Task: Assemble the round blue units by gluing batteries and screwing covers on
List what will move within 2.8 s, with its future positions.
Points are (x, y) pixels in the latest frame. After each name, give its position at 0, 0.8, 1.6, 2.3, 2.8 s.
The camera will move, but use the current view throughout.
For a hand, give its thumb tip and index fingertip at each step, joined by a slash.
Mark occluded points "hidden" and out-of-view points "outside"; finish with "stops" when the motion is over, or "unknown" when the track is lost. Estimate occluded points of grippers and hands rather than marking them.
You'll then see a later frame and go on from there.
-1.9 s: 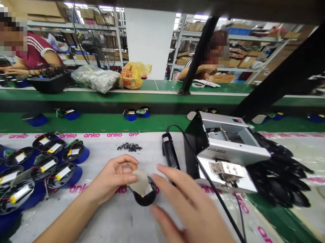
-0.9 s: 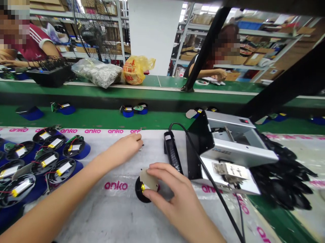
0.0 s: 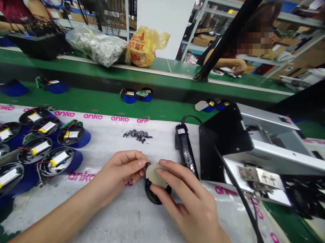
round blue housing with battery: (156, 189) (154, 190) (157, 183) (162, 184) (159, 182)
round gray-backed circuit board: (157, 175) (152, 175) (171, 193) (173, 198) (164, 183)
left hand: (150, 162)/(147, 169) (151, 163)/(147, 173) (160, 198)/(167, 175) (166, 179)/(168, 173) (162, 195)/(170, 169)
right hand: (158, 185)/(157, 172) (160, 185)/(153, 174) (170, 205)/(167, 180) (172, 207)/(175, 185) (168, 192)/(160, 181)

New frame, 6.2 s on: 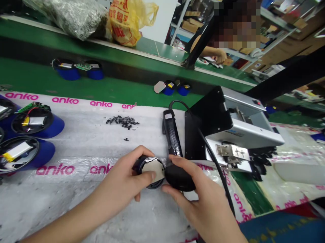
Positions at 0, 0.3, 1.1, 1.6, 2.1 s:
round black cover: (180, 178) (200, 179) (215, 175) (182, 182) (169, 184)
right hand: (165, 182)/(170, 163) (186, 203)/(197, 157) (210, 173)/(214, 155) (175, 195)/(189, 185) (166, 195)/(169, 171)

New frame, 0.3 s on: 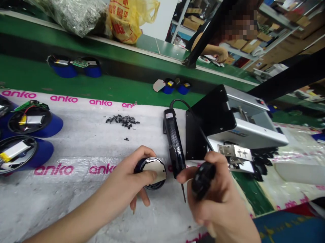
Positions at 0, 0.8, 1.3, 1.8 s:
round black cover: (203, 180) (220, 176) (184, 182) (171, 185)
left hand: (157, 171)/(157, 160) (160, 171)/(158, 160) (160, 173)/(156, 166) (159, 173)/(157, 167)
right hand: (189, 205)/(200, 157) (213, 175)/(218, 156) (177, 196)/(193, 186) (167, 196)/(171, 172)

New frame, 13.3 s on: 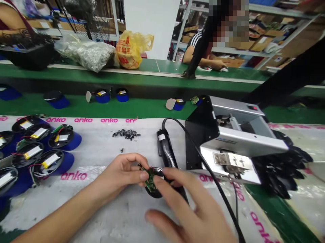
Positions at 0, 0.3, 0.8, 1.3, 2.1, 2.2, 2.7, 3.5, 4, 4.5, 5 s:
round blue housing with battery: (155, 183) (152, 183) (152, 186) (151, 185) (148, 183) (148, 182) (149, 180) (150, 178) (150, 179) (152, 181) (153, 179)
round gray-backed circuit board: (148, 178) (147, 174) (153, 178) (159, 183) (149, 180) (147, 182) (147, 180) (149, 178) (157, 180) (162, 184) (162, 182)
small black plastic button: hidden hidden (124, 149) (128, 154) (137, 173) (137, 172) (137, 171) hidden hidden hidden hidden
left hand: (153, 176)/(150, 171) (126, 146)/(126, 147) (122, 150)/(124, 153) (127, 156)/(127, 159) (139, 179)/(140, 169) (138, 177)/(139, 168) (139, 175)/(140, 168) (143, 174)/(144, 168) (150, 187)/(149, 152) (157, 198)/(160, 173) (153, 177)/(154, 184)
right hand: (155, 201)/(152, 180) (160, 176)/(151, 163) (154, 196)/(144, 178) (157, 181)/(157, 182) (149, 184)/(148, 170) (149, 185)/(146, 172) (152, 182)/(144, 171) (153, 182)/(145, 170) (162, 187)/(148, 165) (161, 188)/(158, 170) (160, 189)/(160, 174)

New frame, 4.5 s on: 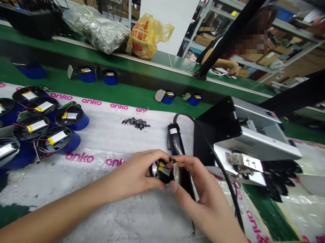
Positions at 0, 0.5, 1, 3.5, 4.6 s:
round gray-backed circuit board: (177, 174) (176, 173) (171, 173) (167, 172) (165, 172)
round black cover: hidden hidden hidden outside (190, 177)
left hand: (169, 187)/(173, 164) (167, 167)/(167, 174) (165, 165)/(161, 152) (172, 169)/(165, 161) (168, 172)/(162, 164)
right hand: (174, 179)/(174, 160) (173, 179)/(174, 164) (170, 181)/(167, 162) outside (179, 188)/(193, 170)

